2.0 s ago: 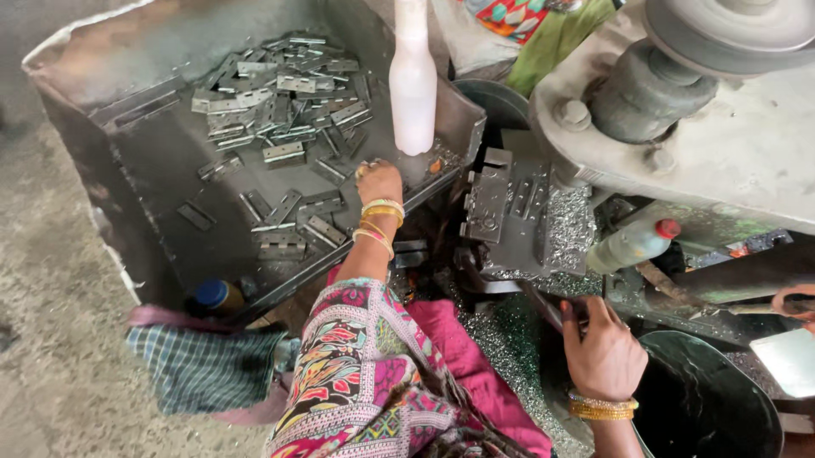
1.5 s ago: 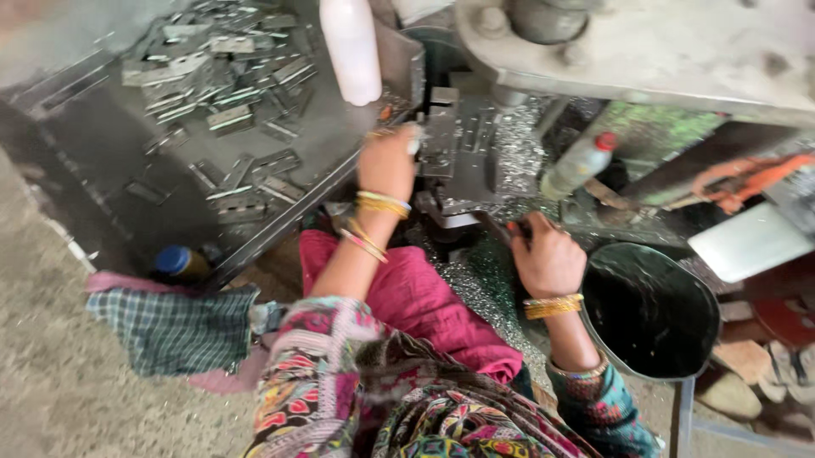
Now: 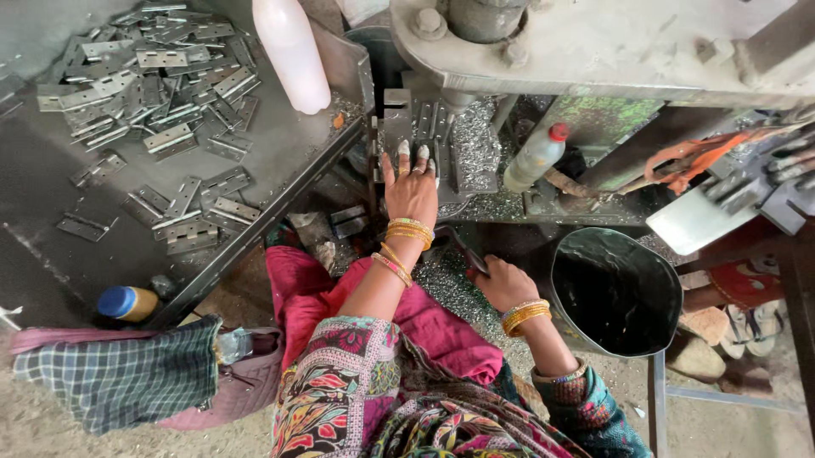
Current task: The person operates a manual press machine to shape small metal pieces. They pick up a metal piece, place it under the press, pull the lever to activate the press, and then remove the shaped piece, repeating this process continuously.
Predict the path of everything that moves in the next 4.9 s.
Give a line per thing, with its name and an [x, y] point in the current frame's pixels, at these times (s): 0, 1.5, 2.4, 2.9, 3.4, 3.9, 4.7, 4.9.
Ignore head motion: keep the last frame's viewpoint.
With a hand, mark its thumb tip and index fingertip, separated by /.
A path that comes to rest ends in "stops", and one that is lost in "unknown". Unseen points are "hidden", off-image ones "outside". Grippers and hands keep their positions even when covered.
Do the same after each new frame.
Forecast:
bent metal press lever: [466, 251] [468, 233] [463, 260] [466, 247] [467, 244] [465, 258] [478, 272] [479, 262]
steel hinge: [427, 131] [416, 184] [424, 132] [423, 143] [420, 135] [421, 124] hidden hidden
steel hinge: hidden hidden hidden hidden hidden hidden [228, 133] [257, 123]
left hand: [433, 172]/[429, 160] [443, 208]/[435, 191] [430, 165]/[422, 145] [435, 172]/[429, 170] [432, 166]/[423, 158] [427, 163]/[424, 141] [245, 136]/[236, 130] [267, 154]/[265, 150]
right hand: [474, 275]/[489, 275] [485, 236]/[498, 229] [469, 290]/[482, 281] [472, 268]/[496, 261] [482, 278]/[496, 271] [476, 290]/[487, 284] [485, 305]/[494, 286] [484, 299]/[492, 291]

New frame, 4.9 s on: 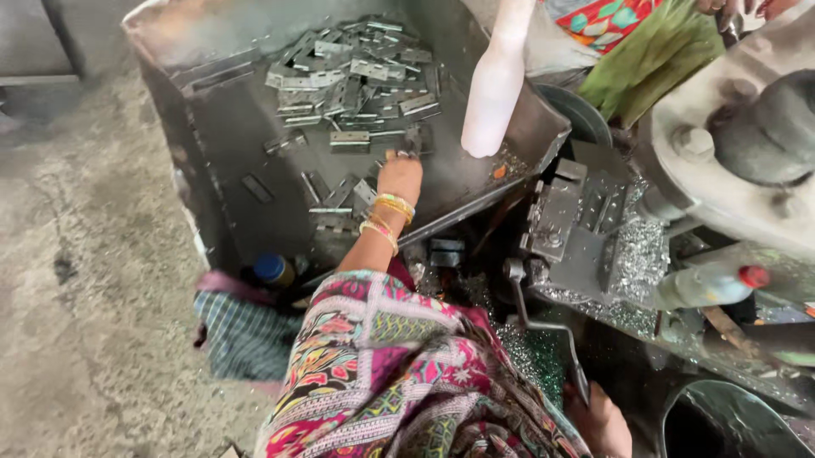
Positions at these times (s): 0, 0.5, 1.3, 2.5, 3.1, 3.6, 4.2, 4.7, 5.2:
bent metal press lever: [572, 350] [584, 350] [575, 345] [559, 353] [572, 349] [590, 351] [574, 358] [569, 345] [569, 343]
steel hinge: [413, 140] [455, 202] [577, 225] [580, 217] [586, 208] [584, 242] [575, 237] [579, 235] [576, 226]
left hand: [409, 169]/[408, 165] [453, 213]/[456, 194] [585, 258]/[571, 234] [577, 241]/[574, 221] [581, 245]/[580, 225] [604, 271]/[599, 259] [582, 267]/[572, 256] [581, 260]/[577, 239] [566, 248]/[569, 231]
right hand: [565, 391]/[576, 386] [581, 375]/[604, 363] [573, 379]/[592, 375] [561, 377]/[569, 382] [562, 380]/[582, 380] [603, 362]/[624, 355] [575, 373]/[588, 378] [574, 377]/[579, 379] [572, 381]/[578, 381]

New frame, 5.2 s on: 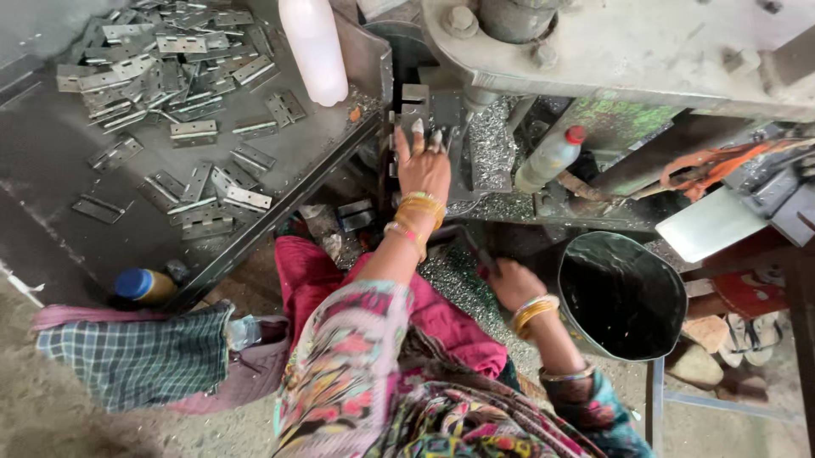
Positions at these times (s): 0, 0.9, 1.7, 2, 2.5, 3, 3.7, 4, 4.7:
bent metal press lever: [471, 244] [466, 261] [472, 255] [467, 224] [500, 212] [475, 232] [478, 248] [475, 252] [467, 244]
steel hinge: [247, 198] [247, 198] [237, 175] [246, 185] [412, 230] [443, 161] [447, 145] [442, 141] [430, 121]
left hand: [436, 158]/[435, 143] [441, 149]/[438, 142] [275, 190]/[253, 181] [268, 178]/[247, 152] [416, 217]/[415, 195] [457, 183]/[441, 172] [449, 175]/[440, 168] [450, 176]/[442, 169] [443, 157]/[438, 138]
right hand: [485, 276]/[491, 275] [478, 283]/[489, 281] [479, 284]/[492, 279] [473, 236]/[489, 219] [437, 221]/[426, 221] [492, 252]/[505, 239] [487, 281]/[498, 281] [487, 285]/[493, 285] [484, 280]/[491, 280]

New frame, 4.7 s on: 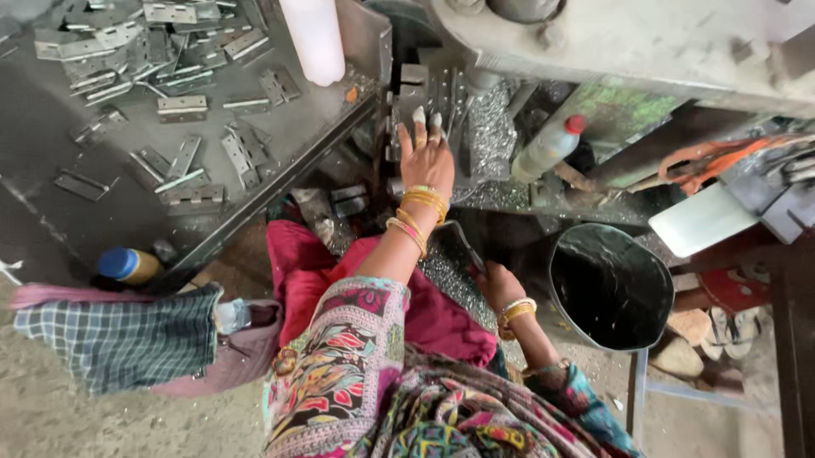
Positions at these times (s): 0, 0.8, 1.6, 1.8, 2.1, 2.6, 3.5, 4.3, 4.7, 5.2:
bent metal press lever: [465, 243] [473, 248] [475, 231] [479, 230] [474, 228] [470, 225] [467, 252] [468, 257] [480, 251] [476, 251]
steel hinge: [437, 120] [443, 125] [440, 131] [445, 133] [433, 182] [444, 175] [442, 133] [436, 120] hidden hidden
steel hinge: [241, 158] [241, 158] [241, 158] [241, 158] [241, 158] [241, 158] [241, 158] [241, 158] [214, 149] [284, 138]
left hand: [444, 156]/[441, 137] [446, 157]/[445, 137] [465, 171]/[439, 148] [470, 173]/[444, 143] [447, 200]/[449, 187] [456, 191]/[444, 176] [448, 163]/[440, 153] [445, 147]/[439, 125] [286, 148]/[252, 138] [305, 150]/[306, 147]
right hand: [480, 279]/[487, 280] [481, 283]/[489, 284] [499, 224]/[515, 211] [499, 222]/[510, 216] [492, 222]/[503, 218] [483, 232]/[500, 220] [473, 278]/[486, 281] [473, 286]/[481, 282] [483, 286]/[489, 285] [481, 281]/[488, 277]

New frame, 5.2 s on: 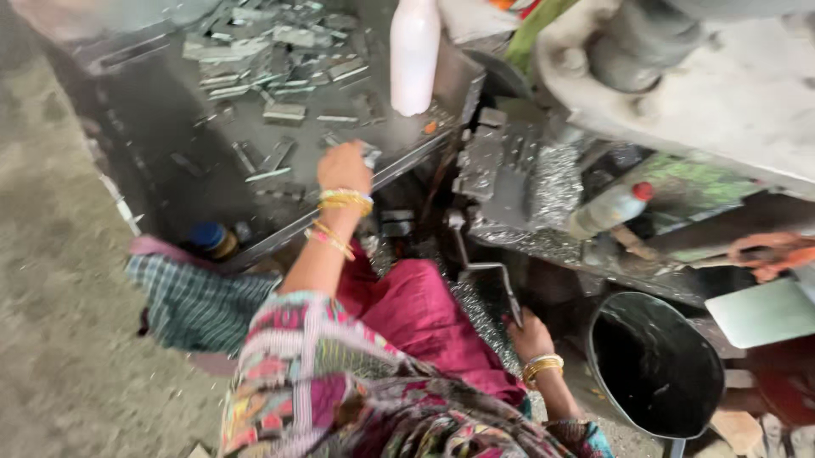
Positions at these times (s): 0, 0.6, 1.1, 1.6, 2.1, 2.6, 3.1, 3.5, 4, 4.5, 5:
bent metal press lever: [508, 288] [514, 267] [519, 288] [508, 287] [504, 282] [518, 261] [517, 263] [513, 256] [514, 290] [501, 286] [501, 289]
steel hinge: [363, 153] [500, 179] [507, 168] [508, 151] [504, 142] [500, 161] [500, 183] [496, 187] [502, 175] [503, 160] [503, 146]
left hand: [364, 164]/[365, 161] [501, 213]/[491, 210] [502, 193]/[498, 182] [502, 183]/[502, 165] [501, 176]/[498, 163] [521, 199]/[493, 172] [511, 211]/[510, 205] [493, 218]/[487, 215] [500, 195]/[496, 183] [496, 195]/[494, 173] [502, 180]/[498, 167]
right hand: [509, 319]/[516, 316] [517, 295]/[539, 296] [520, 317]/[527, 315] [514, 317]/[526, 318] [502, 309]/[520, 307] [540, 255]/[553, 249] [535, 260]/[548, 251] [528, 270]/[549, 259] [514, 320]/[529, 320] [504, 316]/[512, 317] [503, 322]/[512, 322]

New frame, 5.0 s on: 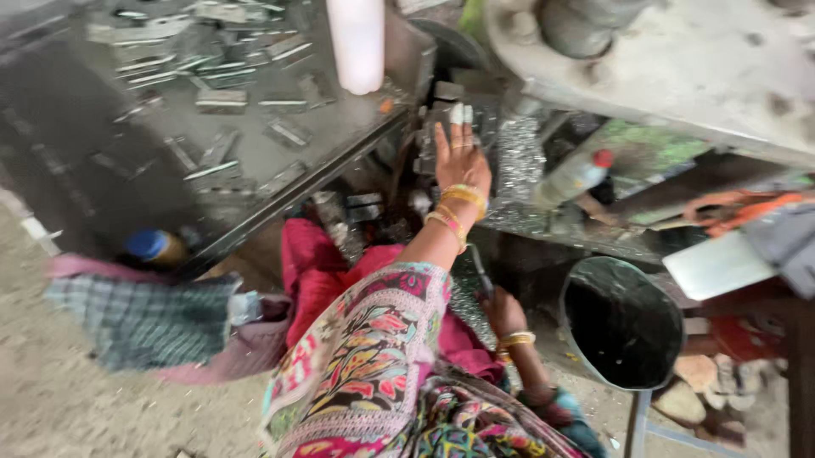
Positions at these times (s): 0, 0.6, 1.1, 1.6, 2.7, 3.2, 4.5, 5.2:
bent metal press lever: [479, 266] [483, 268] [488, 262] [481, 269] [492, 262] [483, 257] [491, 246] [488, 268]
steel hinge: [288, 132] [277, 133] [286, 150] [333, 134] [484, 146] [477, 125] [483, 175] [479, 157]
left hand: [473, 156]/[468, 143] [294, 140]/[293, 127] [313, 162]/[286, 135] [328, 149]/[327, 132] [471, 172]/[468, 163] [465, 163]/[465, 145] [478, 187]/[472, 178] [467, 173]/[469, 152]
right hand: [482, 298]/[491, 298] [484, 297]/[497, 303] [489, 296]/[490, 294] [484, 298]/[496, 300] [496, 290]/[507, 289] [490, 294]/[498, 295] [507, 260]/[525, 242] [490, 290]/[502, 291]

